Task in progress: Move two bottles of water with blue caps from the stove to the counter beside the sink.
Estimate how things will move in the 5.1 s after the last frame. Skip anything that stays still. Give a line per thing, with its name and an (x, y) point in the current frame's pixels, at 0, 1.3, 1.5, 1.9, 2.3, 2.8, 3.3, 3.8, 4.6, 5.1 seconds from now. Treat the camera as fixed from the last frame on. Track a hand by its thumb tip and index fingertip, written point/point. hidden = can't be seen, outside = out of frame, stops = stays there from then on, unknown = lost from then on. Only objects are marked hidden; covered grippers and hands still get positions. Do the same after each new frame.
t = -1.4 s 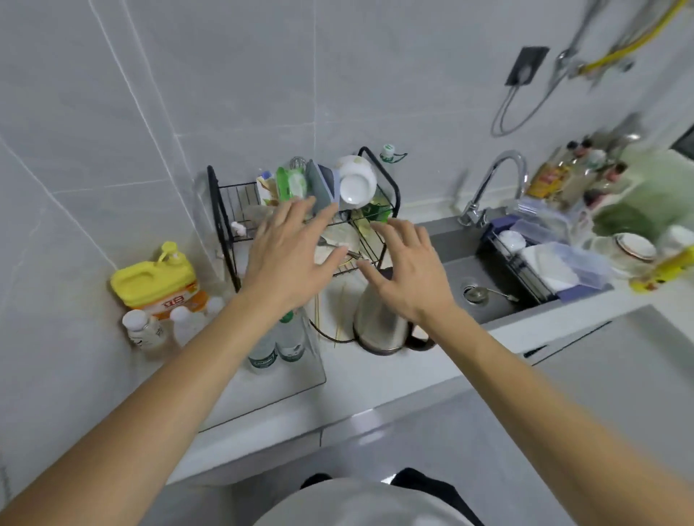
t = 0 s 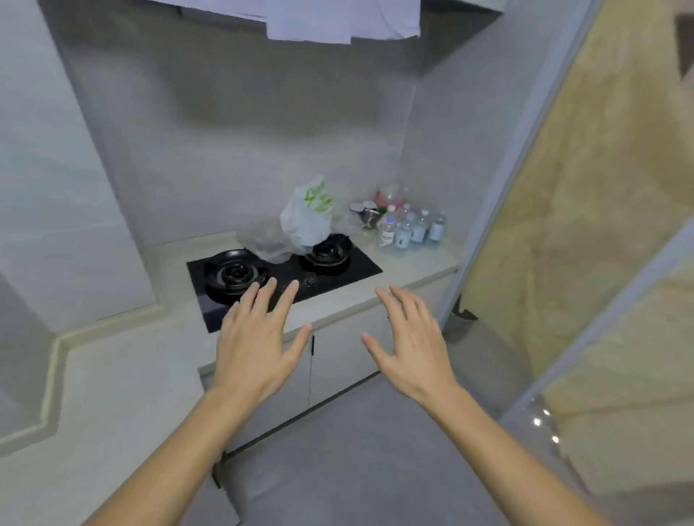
pale blue water bottle with light blue cap: (403, 235) hidden hidden hidden (459, 188) (437, 212) (338, 474) hidden hidden hidden
pale blue water bottle with light blue cap: (436, 230) (436, 230) (436, 230) (437, 233) (444, 225) (370, 248) (232, 472) hidden hidden hidden
left hand: (307, 323)/(292, 282) (431, 207)/(424, 198) (423, 215)/(415, 206) (423, 223)/(415, 218) (429, 209)/(425, 209) (382, 232)/(378, 232) (239, 524)/outside unknown
right hand: (364, 330)/(381, 287) (460, 208)/(463, 195) (451, 211)/(450, 201) (444, 215)/(443, 213) (447, 206)/(451, 201) (385, 223)/(387, 216) (244, 448)/(232, 434) unknown

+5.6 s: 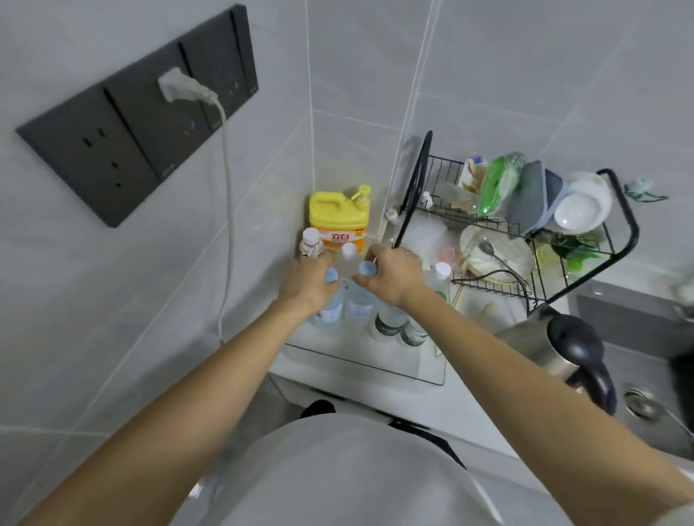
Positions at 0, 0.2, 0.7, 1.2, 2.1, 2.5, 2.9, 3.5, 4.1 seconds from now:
left hand: (338, 281)/(331, 268) (345, 281)/(341, 267) (354, 283)/(342, 270) (346, 288)/(344, 276) (334, 281)/(347, 277) (347, 287)/(345, 273) (349, 288)/(345, 273) (346, 289)/(342, 272) (337, 288)/(341, 268)
right hand: (354, 275)/(370, 264) (357, 280)/(376, 271) (357, 285)/(375, 275) (362, 282)/(375, 270) (362, 283)/(375, 271) (362, 283)/(375, 270) (361, 281)/(379, 273) (360, 279)/(380, 272) (365, 288)/(379, 274)

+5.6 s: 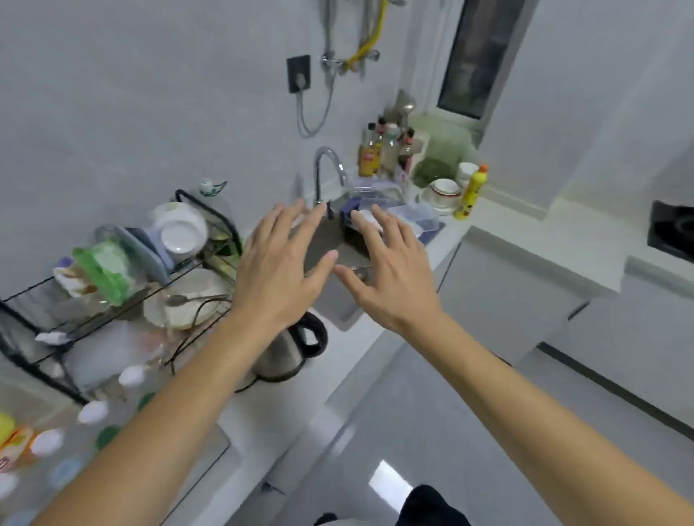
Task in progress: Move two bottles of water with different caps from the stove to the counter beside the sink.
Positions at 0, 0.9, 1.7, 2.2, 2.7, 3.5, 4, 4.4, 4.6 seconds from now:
left hand: (332, 250)/(318, 205) outside outside outside outside outside outside outside outside
right hand: (337, 261)/(358, 210) outside outside outside outside outside outside outside outside

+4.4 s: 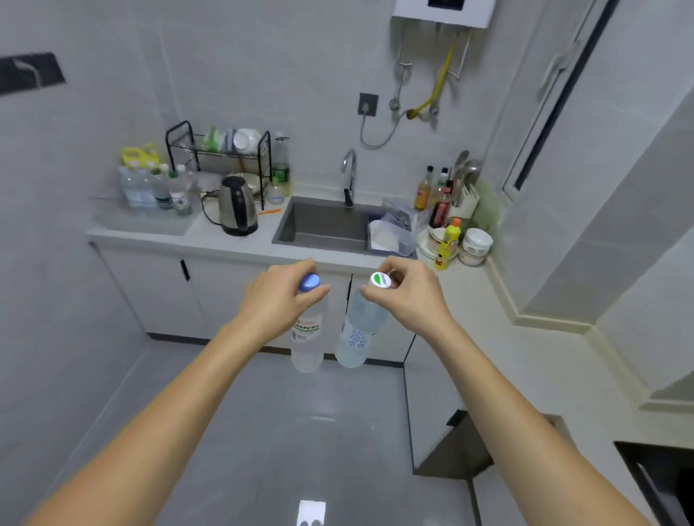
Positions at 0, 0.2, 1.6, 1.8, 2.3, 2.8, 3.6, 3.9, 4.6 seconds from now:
clear water bottle with dark blue cap: (308, 326) (258, 284) (129, 153) (134, 155) (141, 176) (145, 184) (144, 185) (142, 183) (140, 179)
water bottle with white and green cap: (362, 323) (302, 278) (157, 156) (158, 159) (162, 182) (163, 190) stops
left hand: (328, 285)/(308, 288) (266, 247)/(249, 253) (132, 144)/(121, 144) (138, 149)/(127, 147) (150, 176)/(142, 172) (157, 184)/(148, 181) stops
right hand: (362, 290)/(377, 290) (292, 245)/(305, 245) (152, 143)/(161, 141) (153, 146)/(162, 147) (159, 175)/(166, 173) (162, 185)/(171, 183) stops

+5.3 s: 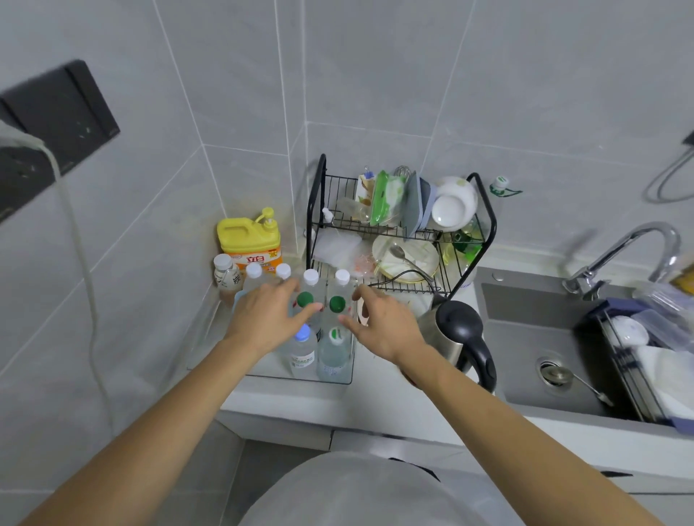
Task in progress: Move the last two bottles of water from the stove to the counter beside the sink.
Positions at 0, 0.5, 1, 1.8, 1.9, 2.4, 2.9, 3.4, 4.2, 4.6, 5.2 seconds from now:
left hand: (319, 304)/(295, 293) (471, 319)/(472, 273) outside unknown
right hand: (339, 316)/(356, 302) (496, 346)/(535, 314) outside unknown

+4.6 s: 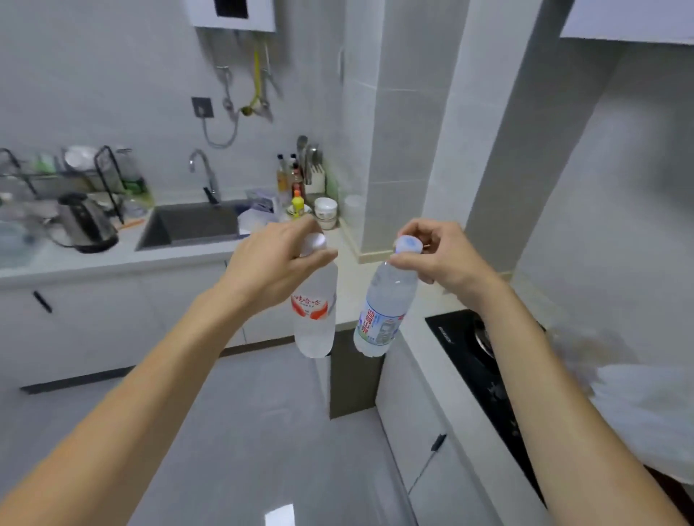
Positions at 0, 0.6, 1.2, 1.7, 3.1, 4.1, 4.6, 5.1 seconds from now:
water bottle with white cap and red label: (313, 298) (88, 241) outside outside outside stops
water bottle with pale cap and blue-red label: (385, 299) (148, 229) outside outside outside outside stops
left hand: (338, 245)/(318, 242) (85, 197)/(62, 207) outside outside outside outside outside outside
right hand: (389, 262)/(400, 255) (126, 200)/(131, 193) outside outside outside outside outside outside

